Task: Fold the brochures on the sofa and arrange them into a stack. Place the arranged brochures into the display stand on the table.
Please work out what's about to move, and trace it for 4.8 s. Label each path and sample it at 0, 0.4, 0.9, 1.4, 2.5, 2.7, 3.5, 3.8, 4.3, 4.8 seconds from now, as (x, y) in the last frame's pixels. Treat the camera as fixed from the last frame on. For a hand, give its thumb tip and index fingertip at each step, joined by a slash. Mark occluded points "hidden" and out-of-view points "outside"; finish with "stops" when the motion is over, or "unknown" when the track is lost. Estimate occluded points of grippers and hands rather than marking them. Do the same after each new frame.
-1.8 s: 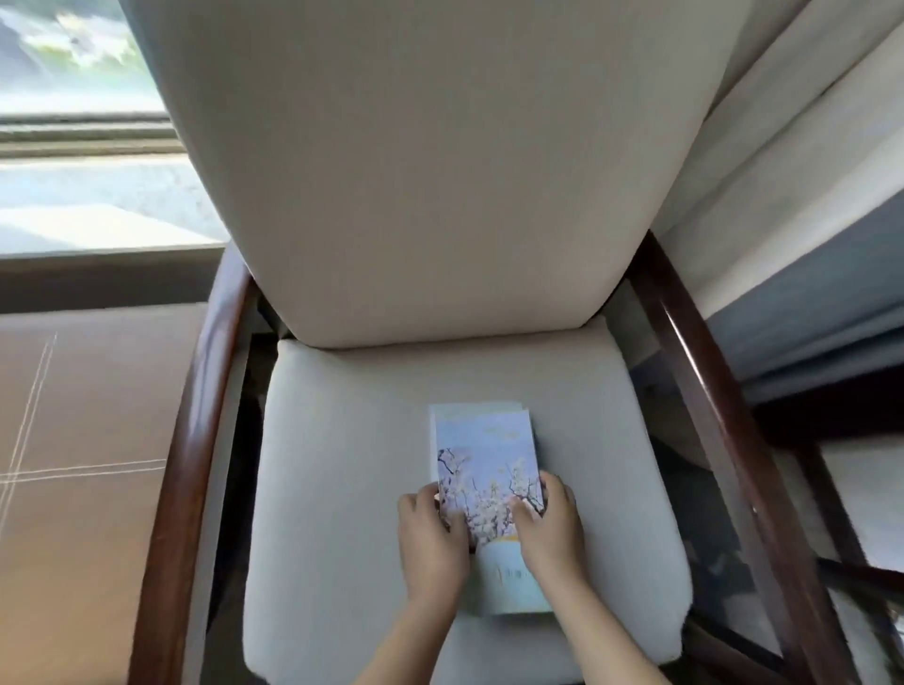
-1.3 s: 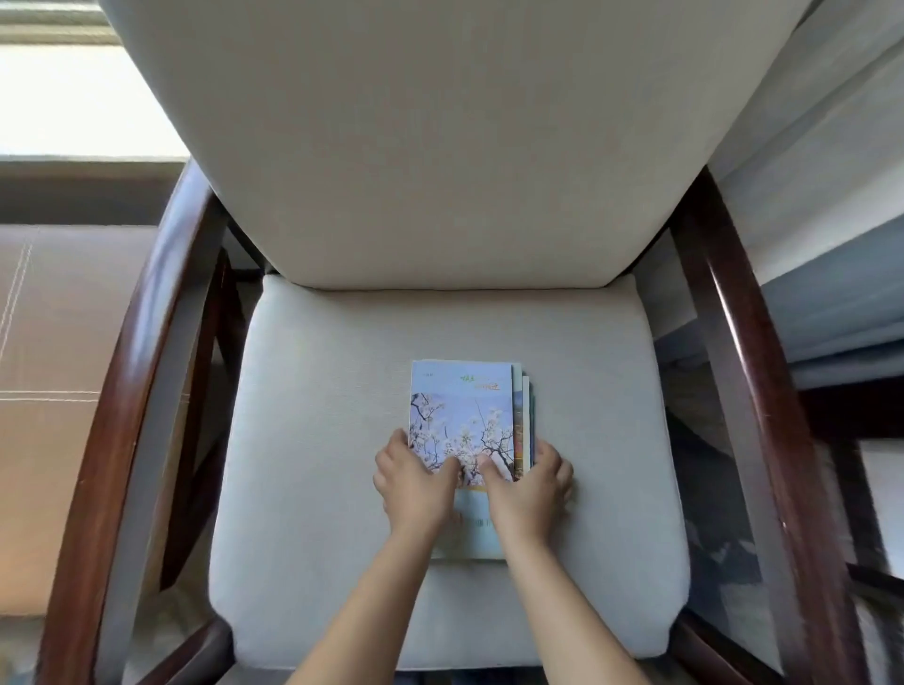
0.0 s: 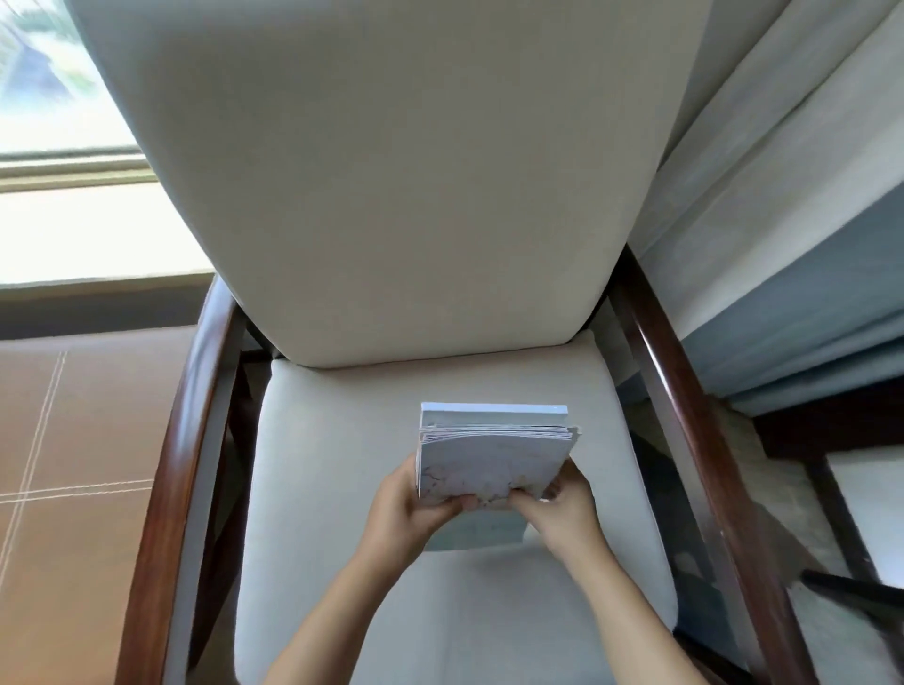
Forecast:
blue blossom-cover brochures: (487, 477) (758, 568) hidden hidden outside outside hidden hidden hidden hidden
left hand: (470, 502)/(460, 470) outside/(755, 574) unknown
right hand: (508, 494)/(518, 462) outside unknown

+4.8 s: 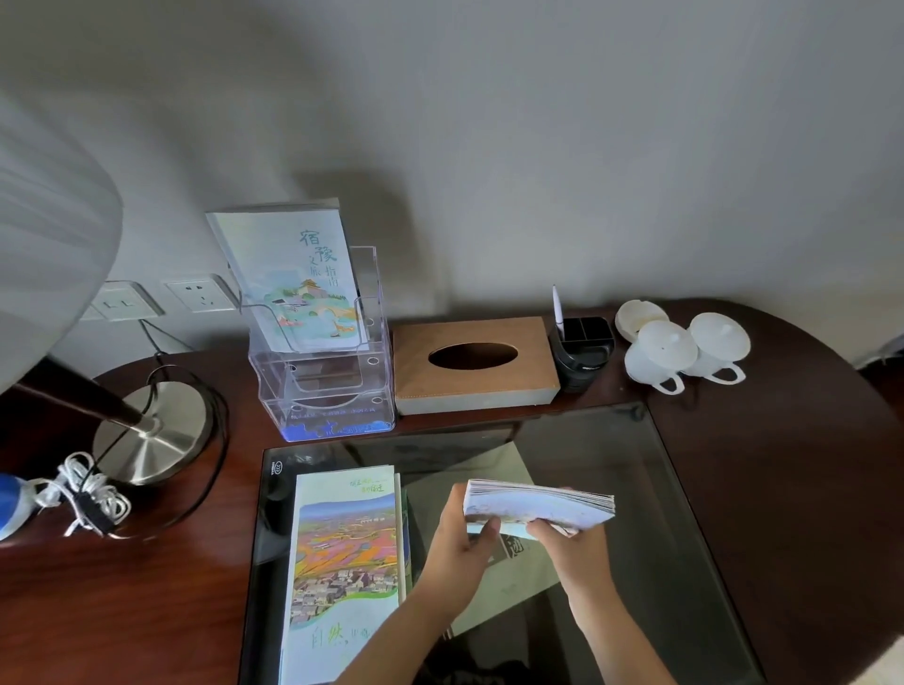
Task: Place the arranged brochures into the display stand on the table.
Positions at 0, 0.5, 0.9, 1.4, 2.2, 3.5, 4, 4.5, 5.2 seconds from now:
blue blossom-cover brochures: (534, 513) (527, 491) (368, 353) (255, 258) (268, 304) (265, 331) stops
colorful landscape-cover brochures: (345, 568) (345, 568) (345, 568) (345, 568) (345, 568) (345, 568) (371, 572) (402, 573) (516, 516)
left hand: (494, 515)/(501, 491) (486, 491)/(481, 468) (337, 374)/(333, 366) (232, 290)/(233, 275) (239, 306)/(232, 294) (297, 564)/(277, 528) (332, 617)/(310, 556) (346, 626)/(336, 562) (456, 539)/(444, 491)
right hand: (531, 526)/(529, 508) (533, 505)/(529, 481) (415, 370)/(409, 348) (334, 267)/(333, 256) (337, 313)/(336, 302) (381, 544)/(423, 532) (405, 571)/(422, 566) (412, 584)/(445, 561) (531, 539)/(535, 518)

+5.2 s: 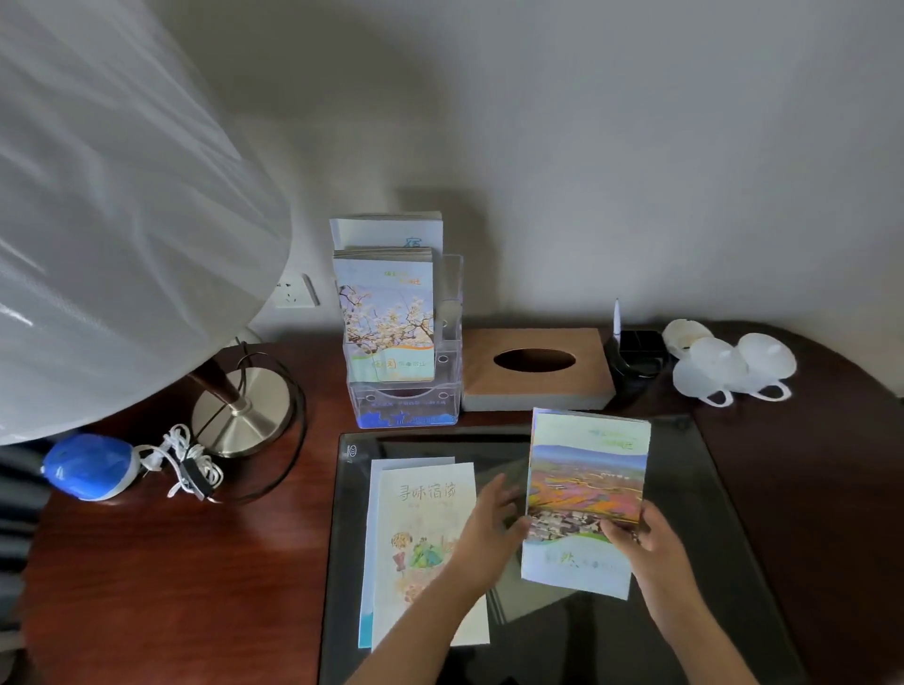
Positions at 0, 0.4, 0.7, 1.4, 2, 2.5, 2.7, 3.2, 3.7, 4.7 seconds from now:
colorful landscape-cover brochures: (583, 504) (616, 523) (569, 452) (386, 268) (386, 310) (390, 320) stops
cream food-illustration brochure bundle: (424, 551) (424, 551) (424, 551) (424, 551) (424, 551) (424, 551) (424, 551) (427, 553) (425, 557) (436, 582)
left hand: (531, 519)/(516, 478) (559, 512)/(562, 509) (514, 448)/(520, 447) (330, 288)/(333, 285) (348, 300)/(334, 291) (349, 314)/(340, 314) (325, 347)/(322, 343) (395, 551)/(364, 538) (408, 556)/(396, 540) (401, 595)/(403, 581)
right hand: (598, 525)/(602, 506) (615, 546)/(612, 530) (577, 470)/(571, 457) (435, 273)/(435, 283) (430, 310)/(439, 326) (428, 315)/(432, 321) (448, 345)/(453, 330) (460, 543)/(468, 556) (456, 557)/(486, 530) (468, 599)/(463, 575)

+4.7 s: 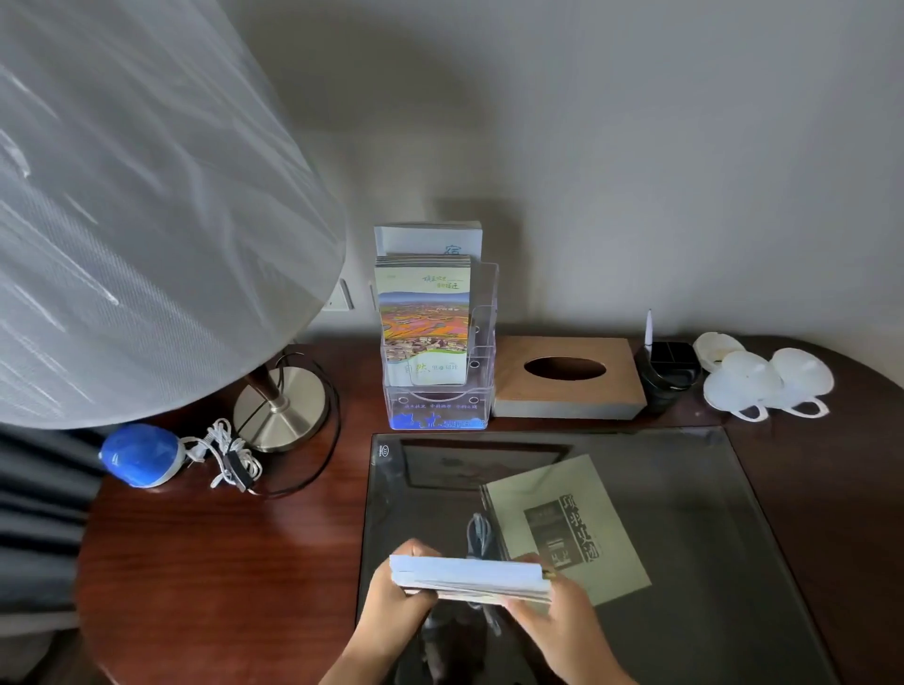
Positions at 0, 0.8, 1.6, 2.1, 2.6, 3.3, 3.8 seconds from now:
cream food-illustration brochure bundle: (470, 580) (466, 545) (434, 318) (426, 324) (431, 363) stops
left hand: (434, 592)/(436, 579) (415, 551)/(422, 525) (394, 322)/(385, 310) (380, 335)/(378, 329) (392, 373)/(386, 371) (384, 360)/(378, 347) (368, 365)/(368, 360)
right hand: (499, 600)/(495, 576) (495, 555)/(489, 529) (473, 334)/(472, 315) (455, 347)/(457, 327) (470, 362)/(480, 350) (471, 352)/(485, 346) (475, 368)/(478, 373)

